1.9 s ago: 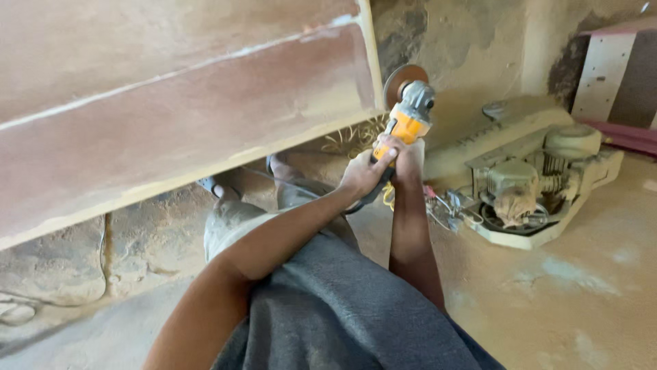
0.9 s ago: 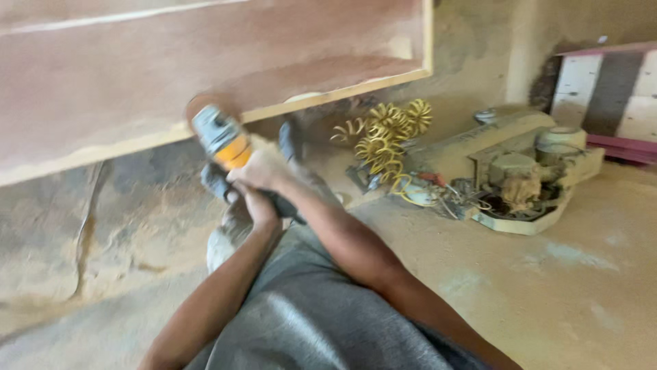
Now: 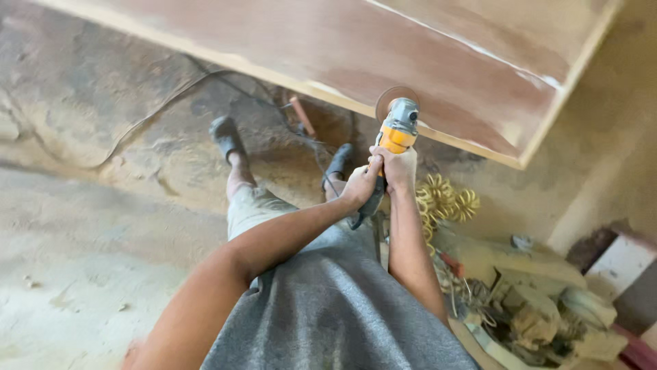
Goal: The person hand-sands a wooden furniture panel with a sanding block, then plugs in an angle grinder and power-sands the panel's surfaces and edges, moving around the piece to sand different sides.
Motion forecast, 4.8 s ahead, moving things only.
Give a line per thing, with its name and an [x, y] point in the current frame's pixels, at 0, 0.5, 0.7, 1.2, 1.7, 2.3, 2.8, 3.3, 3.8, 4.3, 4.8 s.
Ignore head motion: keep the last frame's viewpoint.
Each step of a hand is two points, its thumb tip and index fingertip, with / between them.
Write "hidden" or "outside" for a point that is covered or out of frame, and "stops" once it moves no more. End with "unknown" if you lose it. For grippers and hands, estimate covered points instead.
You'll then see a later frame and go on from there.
orange corded angle grinder: [394, 140] [232, 89] [255, 102] [500, 242] outside outside outside [595, 103] [537, 142] stops
left hand: [379, 159]/[380, 179] [223, 116]/[256, 126] [242, 125]/[274, 134] [398, 263]/[394, 250] [332, 156]/[321, 153] [447, 229]/[435, 242] [531, 212]/[534, 221] [566, 138]/[547, 131] [544, 158]/[526, 133] [553, 160]/[535, 136] [551, 156]/[533, 134]
right hand: [375, 150]/[382, 144] [209, 104]/[222, 90] [235, 113]/[247, 101] [492, 237]/[489, 229] outside outside outside [595, 125]/[582, 114] [571, 165]/[554, 150] [553, 159]/[542, 153] [554, 154]/[545, 149]

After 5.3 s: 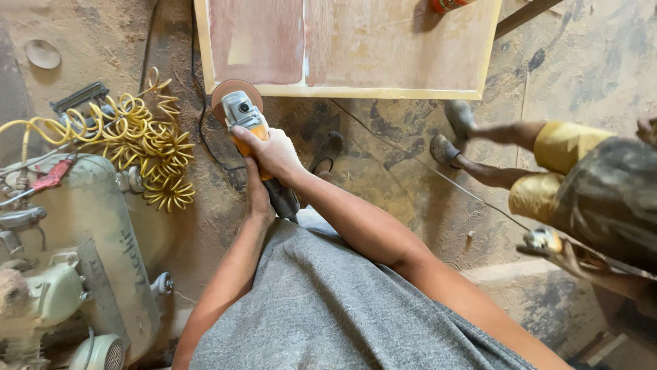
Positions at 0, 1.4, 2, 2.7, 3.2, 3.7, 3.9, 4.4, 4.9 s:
orange corded angle grinder: [253, 138] [385, 138] [453, 126] [398, 116] [316, 116] [361, 145] [406, 153] [473, 135] [448, 124]
left hand: [245, 160]/[267, 150] [374, 148]/[381, 165] [449, 136]/[446, 157] [394, 127]/[396, 149] [309, 134]/[325, 154] [352, 162]/[358, 159] [396, 168]/[403, 173] [468, 146]/[463, 166] [443, 136]/[443, 156]
right hand: [239, 131]/[244, 141] [384, 132]/[379, 124] [466, 111]/[446, 119] [406, 98]/[389, 112] [311, 104]/[308, 115] [363, 134]/[359, 141] [412, 141]/[402, 149] [487, 121]/[466, 132] [458, 110]/[439, 122]

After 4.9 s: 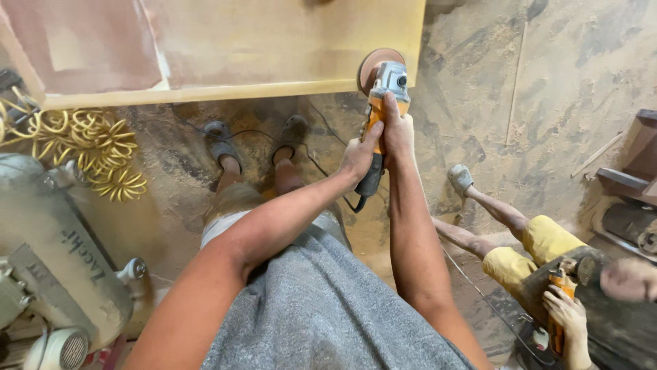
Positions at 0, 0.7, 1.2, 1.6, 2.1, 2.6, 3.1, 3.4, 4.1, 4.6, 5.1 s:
orange corded angle grinder: [384, 110] [324, 107] [274, 129] [398, 123] [373, 109] [307, 113] [242, 118] [354, 126] [411, 115] [367, 128] [398, 107]
left hand: [377, 125]/[384, 147] [319, 123]/[334, 140] [270, 150]/[285, 139] [392, 135]/[396, 152] [366, 124]/[370, 149] [300, 130]/[317, 145] [245, 138]/[257, 125] [343, 139]/[357, 149] [405, 127]/[406, 151] [361, 142]/[368, 144] [390, 124]/[396, 142]
right hand: [392, 94]/[374, 106] [323, 89]/[315, 102] [261, 127]/[270, 134] [403, 109]/[389, 122] [378, 94]/[362, 104] [301, 99]/[295, 108] [223, 119]/[236, 128] [351, 115]/[345, 122] [421, 99]/[403, 111] [368, 118]/[362, 125] [403, 94]/[388, 103]

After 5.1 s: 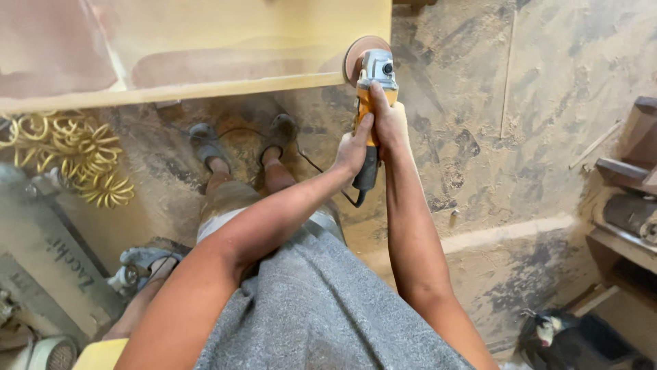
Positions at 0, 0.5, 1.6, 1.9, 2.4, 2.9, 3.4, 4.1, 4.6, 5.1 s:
orange corded angle grinder: [374, 100] [343, 115] [209, 103] [172, 125] [246, 126] [255, 135] [376, 116] [377, 110] [291, 109] [142, 112]
left hand: [367, 118]/[376, 136] [340, 129]/[359, 141] [204, 123]/[240, 132] [175, 147]/[210, 141] [242, 144]/[267, 162] [249, 152]/[273, 161] [365, 129]/[366, 155] [364, 124]/[370, 146] [283, 127]/[302, 149] [137, 134]/[183, 145]
right hand: [377, 85]/[363, 96] [338, 104]/[335, 112] [186, 91]/[198, 102] [138, 121]/[161, 129] [235, 113]/[235, 120] [240, 127]/[245, 134] [380, 99]/[363, 113] [376, 96]/[363, 107] [285, 96]/[282, 106] [110, 103]/[127, 114]

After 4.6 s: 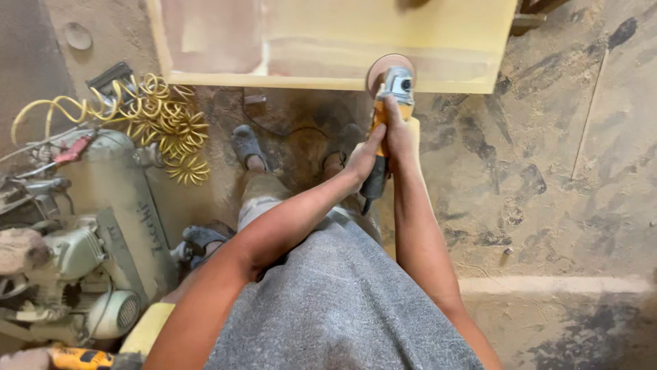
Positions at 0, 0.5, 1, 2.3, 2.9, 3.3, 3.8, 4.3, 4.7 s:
orange corded angle grinder: [390, 114] [266, 100] [198, 122] [162, 124] [249, 128] [327, 129] [407, 126] [420, 128] [422, 129]
left hand: [380, 129]/[391, 153] [257, 118]/[286, 135] [197, 161]/[221, 159] [117, 151]/[136, 141] [220, 154]/[228, 147] [311, 152]/[311, 144] [397, 146]/[391, 146] [409, 151]/[404, 146] [412, 151]/[407, 146]
right hand: [392, 100]/[381, 111] [249, 88]/[254, 100] [189, 109]/[187, 117] [192, 108]/[186, 111] [265, 113]/[260, 115] [338, 111]/[331, 113] [413, 110]/[408, 112] [429, 114]/[424, 116] [431, 114]/[425, 116]

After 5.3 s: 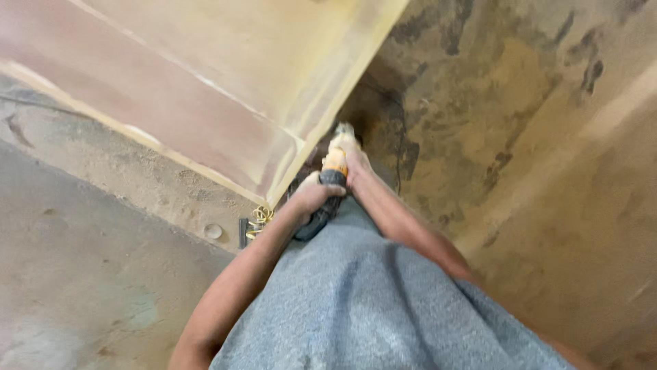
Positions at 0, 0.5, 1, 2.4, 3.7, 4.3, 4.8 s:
orange corded angle grinder: [337, 162] [300, 212] [285, 230] [312, 207] outside [409, 130] [353, 163]
left hand: [343, 191]/[343, 184] [302, 247]/[301, 239] [286, 269]/[287, 259] [351, 199]/[331, 192] [482, 36]/[451, 33] [431, 178]/[418, 160] [389, 201]/[374, 182]
right hand: [333, 141]/[333, 144] [301, 192]/[300, 195] [286, 210]/[286, 212] [310, 234]/[304, 211] outside [401, 139]/[396, 129] [343, 177]/[338, 168]

